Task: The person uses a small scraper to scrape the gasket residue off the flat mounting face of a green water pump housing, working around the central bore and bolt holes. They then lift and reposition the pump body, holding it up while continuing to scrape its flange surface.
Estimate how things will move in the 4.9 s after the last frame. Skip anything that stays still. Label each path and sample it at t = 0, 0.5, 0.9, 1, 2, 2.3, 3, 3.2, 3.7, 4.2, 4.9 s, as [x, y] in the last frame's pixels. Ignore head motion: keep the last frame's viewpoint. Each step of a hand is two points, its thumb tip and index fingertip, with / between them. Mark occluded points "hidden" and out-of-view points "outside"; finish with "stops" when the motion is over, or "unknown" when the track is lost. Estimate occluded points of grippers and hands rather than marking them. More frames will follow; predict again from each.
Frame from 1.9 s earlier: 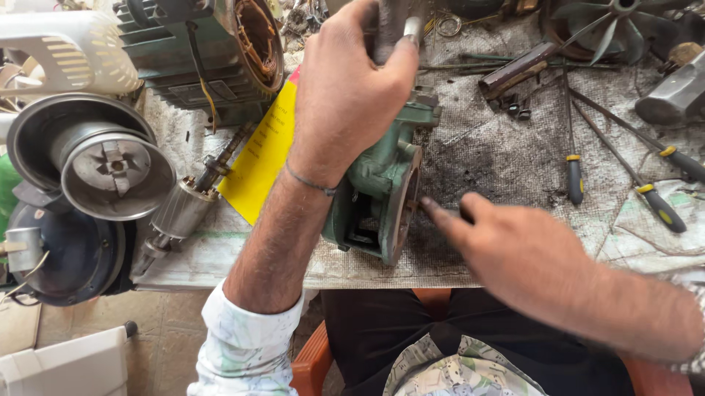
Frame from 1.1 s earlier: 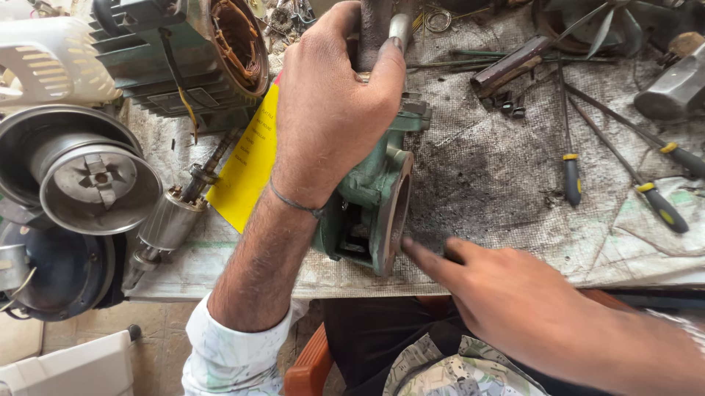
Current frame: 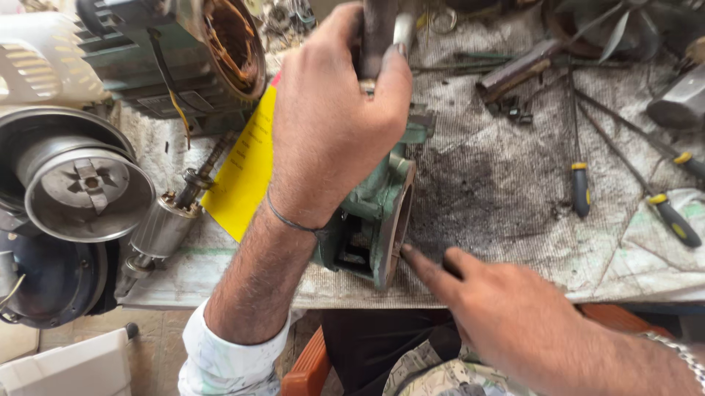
green water pump housing: [372, 187] [368, 184] [359, 176] [364, 179] [371, 183] [369, 184] [367, 183] [363, 182] [362, 182] [350, 156] [356, 161]
small dark-handled scraper: [438, 260] [436, 258] [433, 256] [431, 260] [435, 257] [434, 247] [438, 250] [428, 253] [415, 248] [402, 239] [430, 260]
left hand: [398, 51]/[385, 38] [399, 58]/[377, 43] [385, 53]/[383, 28] [384, 55]/[376, 38] [394, 59]/[382, 29] [392, 61]/[381, 35] [391, 64]/[373, 51] [383, 68]/[369, 54] [396, 91]/[360, 60] [370, 158]/[306, 79] [386, 160]/[313, 75]
right hand: [471, 315]/[417, 247] [472, 309]/[418, 240] [464, 309]/[411, 241] [458, 307]/[407, 238] [469, 297]/[413, 246] [468, 300]/[416, 243] [471, 306]/[420, 244] [460, 304]/[406, 240] [425, 304]/[397, 237] [413, 272]/[389, 234] [456, 305]/[400, 241]

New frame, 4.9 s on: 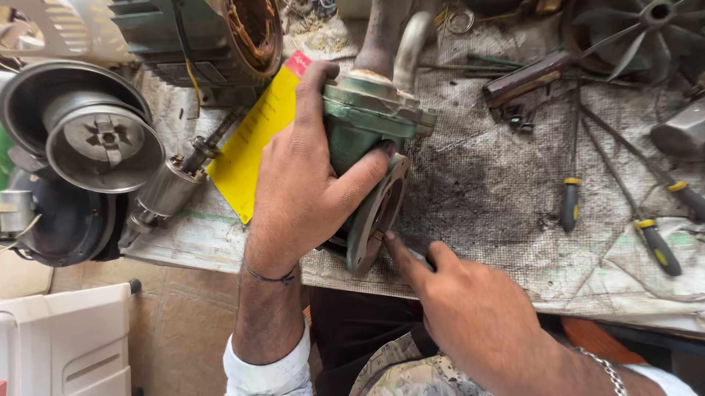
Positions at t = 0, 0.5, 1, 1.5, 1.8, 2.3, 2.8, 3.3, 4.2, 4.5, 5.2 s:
green water pump housing: [355, 148] [358, 150] [359, 152] [360, 154] [360, 154] [361, 153] [359, 154] [359, 151] [350, 138] [357, 134] [373, 147]
small dark-handled scraper: [419, 256] [425, 270] [428, 264] [430, 259] [431, 254] [431, 248] [427, 249] [428, 248] [429, 261] [432, 245] [439, 250]
left hand: [383, 152]/[324, 60] [387, 157]/[326, 58] [392, 157]/[329, 59] [390, 157]/[328, 60] [392, 160]/[332, 62] [393, 159]/[329, 63] [391, 158]/[330, 64] [389, 158]/[331, 61] [375, 136]/[322, 53] [384, 141]/[326, 54] [408, 154]/[343, 57]
right hand: [437, 304]/[393, 234] [448, 306]/[392, 241] [452, 307]/[400, 237] [452, 298]/[407, 231] [452, 302]/[405, 233] [450, 306]/[404, 236] [446, 306]/[402, 239] [454, 303]/[407, 237] [458, 287]/[408, 228] [457, 291]/[404, 222] [463, 299]/[416, 233]

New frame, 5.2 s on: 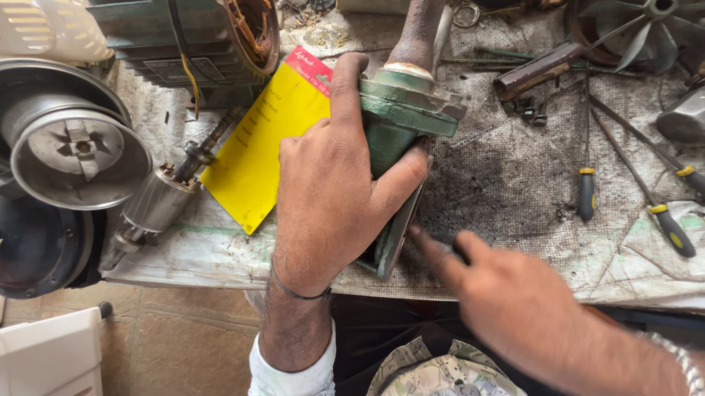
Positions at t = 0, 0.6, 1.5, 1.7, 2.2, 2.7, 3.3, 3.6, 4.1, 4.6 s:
green water pump housing: [388, 145] [388, 148] [383, 148] [385, 146] [382, 147] [380, 147] [378, 145] [378, 145] [364, 146] [363, 150]
small dark-handled scraper: [445, 247] [445, 247] [443, 233] [444, 233] [443, 237] [437, 233] [590, 154] [585, 166] [634, 155] [637, 142]
left hand: [425, 151]/[353, 51] [418, 157]/[348, 55] [416, 152]/[348, 50] [414, 156]/[345, 53] [411, 157]/[342, 56] [409, 152]/[348, 54] [405, 151]/[343, 60] [404, 151]/[343, 64] [393, 153]/[334, 62] [391, 152]/[333, 62]
right hand: [472, 294]/[420, 232] [468, 284]/[413, 224] [466, 270]/[416, 215] [465, 279]/[408, 221] [461, 282]/[410, 218] [461, 289]/[414, 222] [597, 180]/[602, 120] [576, 169]/[583, 133] [633, 173]/[646, 148] [663, 170]/[658, 143]

